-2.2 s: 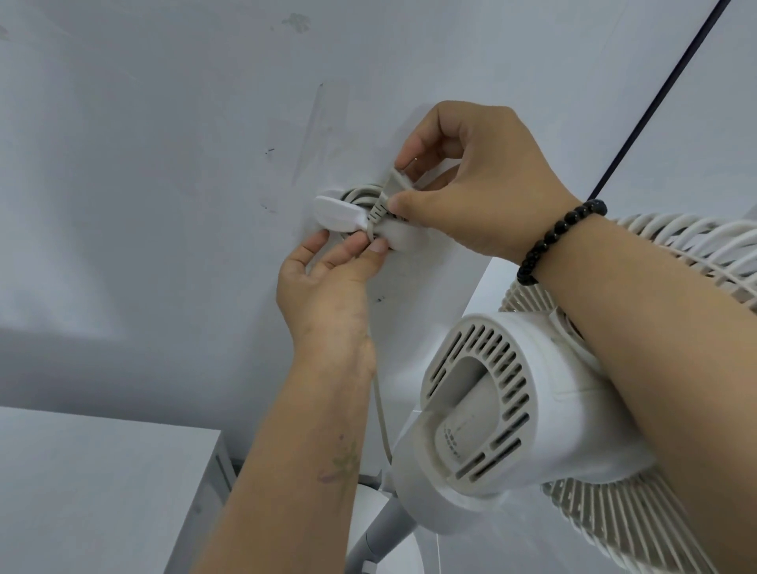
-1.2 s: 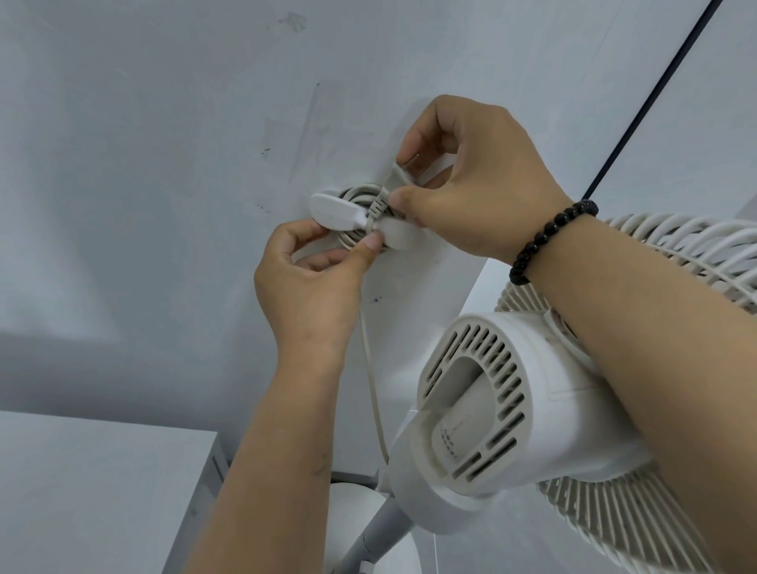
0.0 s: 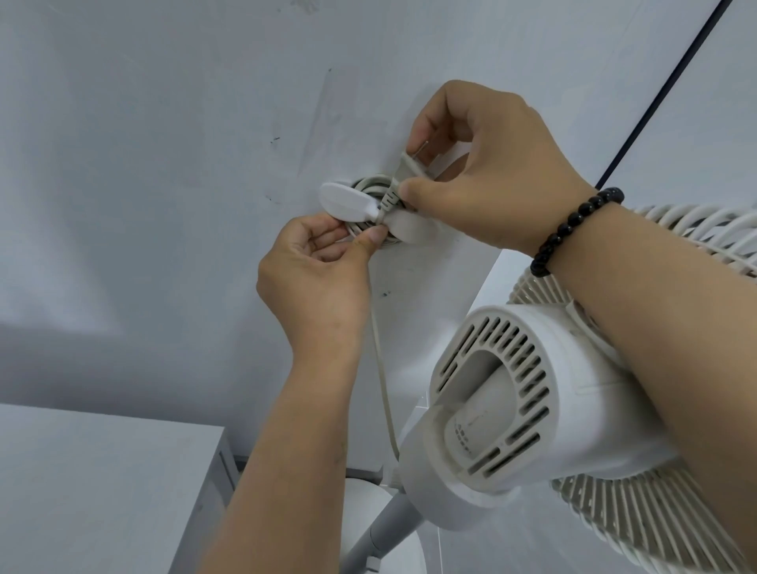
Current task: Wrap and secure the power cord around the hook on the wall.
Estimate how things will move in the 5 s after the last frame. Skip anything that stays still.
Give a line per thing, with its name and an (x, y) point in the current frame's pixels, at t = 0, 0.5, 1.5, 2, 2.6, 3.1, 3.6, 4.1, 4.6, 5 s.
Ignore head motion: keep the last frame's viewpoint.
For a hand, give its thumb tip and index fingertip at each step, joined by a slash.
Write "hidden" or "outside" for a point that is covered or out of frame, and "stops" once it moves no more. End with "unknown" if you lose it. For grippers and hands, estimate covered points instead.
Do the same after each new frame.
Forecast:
left hand: (380, 226)/(346, 219) (379, 224)/(346, 217) (376, 218)/(349, 211) (377, 214)/(349, 208) (378, 218)/(347, 209) (393, 199)/(349, 211) (373, 201)/(352, 208) (370, 206)/(350, 210) (375, 215)/(348, 225) (367, 231)/(380, 224)
right hand: (409, 180)/(412, 148) (388, 185)/(388, 150) (395, 181)/(400, 145) (393, 176)/(404, 146) (395, 177)/(404, 149) (392, 180)/(402, 151) (393, 175)/(403, 147) (390, 181)/(388, 147) (384, 184)/(379, 151) (382, 184)/(379, 150)

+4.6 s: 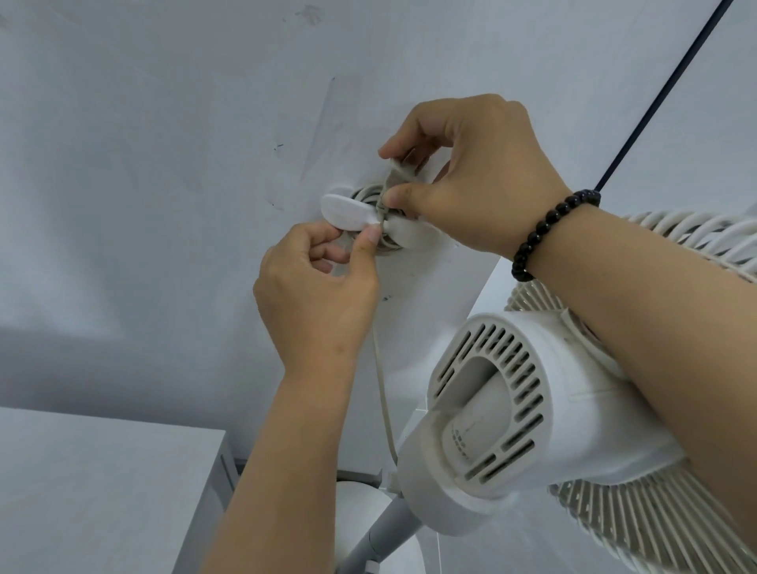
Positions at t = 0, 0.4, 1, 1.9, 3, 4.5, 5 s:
left hand: (377, 221)/(349, 231) (369, 237)/(382, 230) (364, 238)/(374, 224) (382, 219)/(403, 241) (398, 226)/(435, 230) (394, 224)/(425, 234) (392, 224)/(426, 230)
right hand: (385, 190)/(381, 159) (383, 191)/(381, 158) (385, 190)/(379, 160) (395, 177)/(405, 146) (394, 173)/(400, 146) (393, 177)/(394, 145) (393, 171)/(401, 145)

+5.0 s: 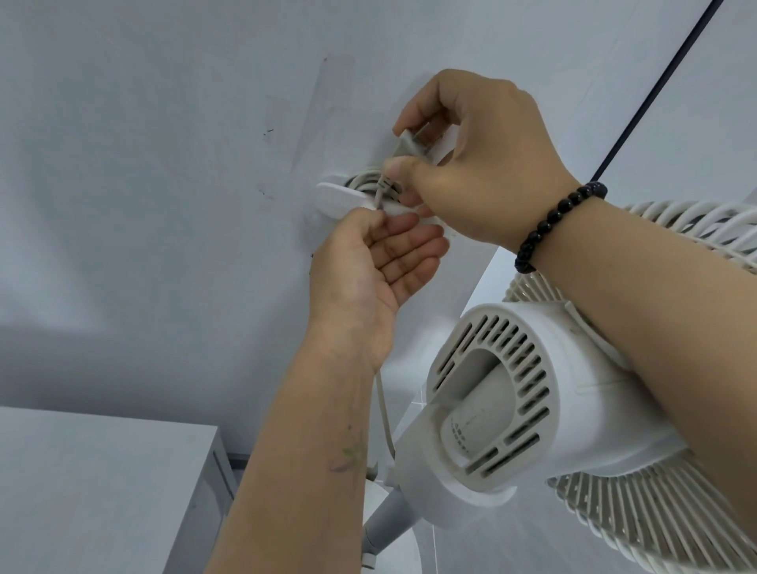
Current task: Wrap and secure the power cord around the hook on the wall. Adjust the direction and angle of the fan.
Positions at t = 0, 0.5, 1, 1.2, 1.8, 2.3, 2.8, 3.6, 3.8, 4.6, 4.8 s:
grey power cord with plug: (380, 186) (380, 186) (382, 183) (383, 182) (383, 183) (384, 181) (390, 184) (403, 190) stops
white pedestal fan: (588, 392) (588, 392) (588, 392) (588, 392) (588, 392) (588, 392) (588, 392) (672, 402) (650, 406) (644, 463) (653, 485)
left hand: (387, 213)/(422, 219) (386, 220)/(420, 218) (376, 227)/(413, 242) (377, 211)/(414, 235) (390, 215)/(417, 242) (389, 212)/(353, 229) (396, 227)/(368, 213) (694, 394)/(532, 283) (605, 362)/(508, 280) unknown
right hand: (388, 157)/(397, 129) (384, 155)/(396, 127) (391, 157)/(400, 130) (393, 155)/(403, 130) (390, 153)/(399, 130) (376, 128)/(390, 117) (389, 133)/(399, 125) outside/(702, 236) outside/(755, 179) outside outside

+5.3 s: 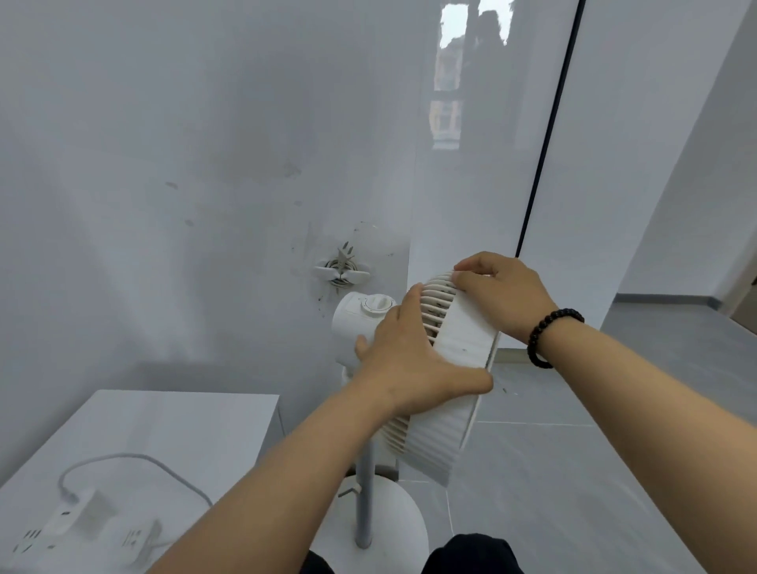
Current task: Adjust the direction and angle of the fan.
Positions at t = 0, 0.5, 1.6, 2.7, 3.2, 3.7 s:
white pedestal fan: (428, 367) (389, 383) (378, 391) (377, 392) (368, 402) (381, 423)
left hand: (493, 375)/(442, 296) (359, 390)/(363, 287) (274, 344)/(290, 326) (266, 345)/(287, 330) (247, 364)/(262, 321) (294, 392)/(305, 345)
right hand: (455, 270)/(449, 267) (431, 282)/(418, 280) (429, 304)/(418, 330) (436, 311)/(422, 331) (397, 370)/(413, 300) (419, 392)/(433, 323)

